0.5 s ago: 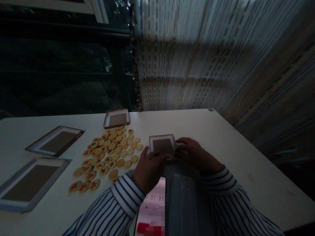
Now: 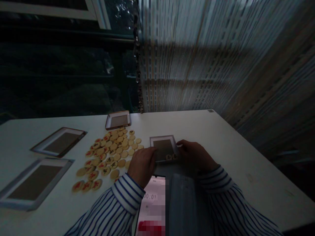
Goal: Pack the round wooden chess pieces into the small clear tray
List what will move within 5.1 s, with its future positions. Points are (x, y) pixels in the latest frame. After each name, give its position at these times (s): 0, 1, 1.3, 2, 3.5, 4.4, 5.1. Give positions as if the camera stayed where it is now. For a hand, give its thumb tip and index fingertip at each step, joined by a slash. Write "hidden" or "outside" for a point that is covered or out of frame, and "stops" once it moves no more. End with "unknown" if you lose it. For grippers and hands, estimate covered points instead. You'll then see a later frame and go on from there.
left hand: (154, 156)/(157, 149) (155, 154)/(156, 151) (143, 154)/(145, 151) (104, 157)/(105, 155) (105, 175)/(109, 165) (107, 175)/(110, 165) (106, 171)/(109, 163)
right hand: (181, 148)/(177, 146) (178, 144)/(177, 144) (179, 142)/(177, 143) (174, 146)/(173, 146) (123, 171)/(119, 170) stops

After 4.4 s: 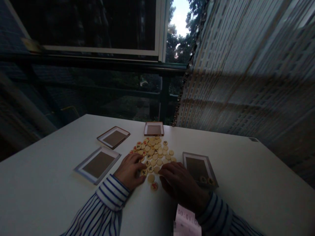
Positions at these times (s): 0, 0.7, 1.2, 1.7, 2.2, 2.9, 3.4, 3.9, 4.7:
round wooden chess piece with black character: (144, 172) (144, 170) (146, 166) (148, 166) (151, 167) (161, 166) (174, 163) (184, 159) (188, 166)
left hand: (143, 176)/(146, 168) (144, 173)/(147, 166) (146, 169)/(148, 162) (149, 170)/(150, 162) (150, 170)/(152, 163) (160, 170)/(163, 162) (172, 167)/(176, 160) (183, 163)/(186, 156) (186, 169)/(189, 163)
right hand: (163, 178)/(159, 176) (163, 178)/(159, 177) (163, 178)/(160, 177) (169, 176)/(165, 175) (189, 171)/(185, 169) (200, 167)/(196, 168) (204, 164)/(200, 163) (205, 163)/(201, 163) (203, 165)/(199, 165)

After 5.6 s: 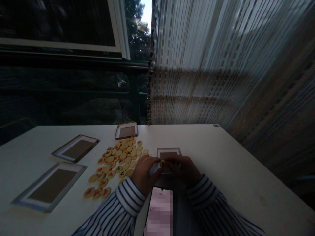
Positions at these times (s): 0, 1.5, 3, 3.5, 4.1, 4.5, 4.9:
round wooden chess piece with black character: (162, 163) (163, 162) (170, 157) (170, 157) (170, 162) hidden hidden
right hand: (166, 164)/(163, 163) (166, 166)/(162, 160) (172, 162)/(170, 158) (174, 160)/(172, 158) (171, 167)/(171, 168) (171, 168)/(171, 170) (171, 169)/(171, 170)

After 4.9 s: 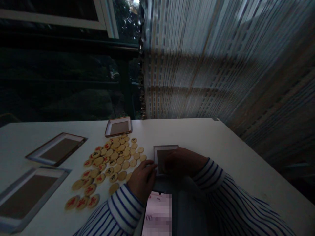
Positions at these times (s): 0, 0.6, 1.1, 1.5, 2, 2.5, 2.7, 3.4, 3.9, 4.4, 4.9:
left hand: (153, 171)/(157, 165) (153, 170)/(158, 165) (153, 171)/(157, 165) (153, 171)/(157, 166) (153, 170)/(158, 165) (153, 171)/(157, 166) (154, 170)/(157, 165) (153, 170)/(157, 165) (152, 168)/(154, 162) (145, 161)/(146, 156) (142, 159)/(143, 155)
right hand: (170, 170)/(169, 170) (170, 168)/(169, 171) (169, 169)/(168, 170) (169, 169)/(169, 171) (169, 169)/(169, 171) (169, 169)/(169, 171) (169, 169)/(169, 171) (169, 169)/(169, 171) (175, 157)/(174, 159) (176, 154)/(174, 155) (180, 165)/(175, 164)

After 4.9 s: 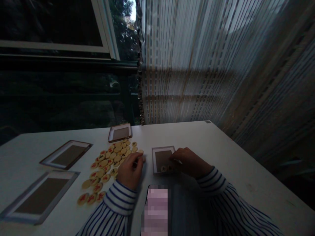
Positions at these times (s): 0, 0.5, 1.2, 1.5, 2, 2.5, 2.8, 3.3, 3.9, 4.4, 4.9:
left hand: (142, 158)/(142, 155) (143, 159)/(144, 156) (143, 159)/(144, 156) (143, 159)/(143, 156) (137, 156)/(137, 153) (127, 154)/(126, 149) (115, 159)/(115, 157) (110, 167)/(113, 165) (114, 180)/(119, 171) (115, 181)/(119, 173) (116, 181)/(120, 173)
right hand: (174, 163)/(170, 162) (173, 166)/(171, 168) (173, 166)/(171, 165) (177, 156)/(172, 155) (178, 156)/(174, 154) (178, 155)/(174, 153) (178, 154)/(174, 153) (163, 154)/(159, 151) (138, 165)/(134, 164) stops

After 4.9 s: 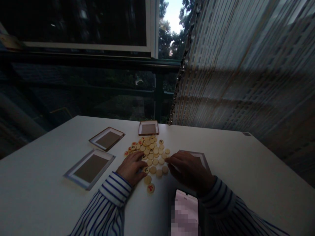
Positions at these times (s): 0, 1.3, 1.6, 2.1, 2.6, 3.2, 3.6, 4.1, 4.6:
round wooden chess piece with black character: (146, 170) (156, 161) (164, 168) (171, 167) (185, 159) (185, 161) stops
left hand: (144, 173)/(147, 166) (154, 166)/(156, 157) (162, 171)/(165, 163) (169, 171)/(170, 163) (183, 163)/(182, 156) (183, 165)/(183, 158) (182, 167)/(183, 162) (184, 168)/(183, 162) (183, 163)/(183, 161)
right hand: (171, 166)/(166, 163) (179, 161)/(174, 158) (188, 160)/(182, 155) (199, 160)/(192, 156) (203, 160)/(195, 154) (201, 159)/(194, 155) (194, 161)/(190, 161) (189, 165)/(187, 165) (189, 164)/(187, 164)

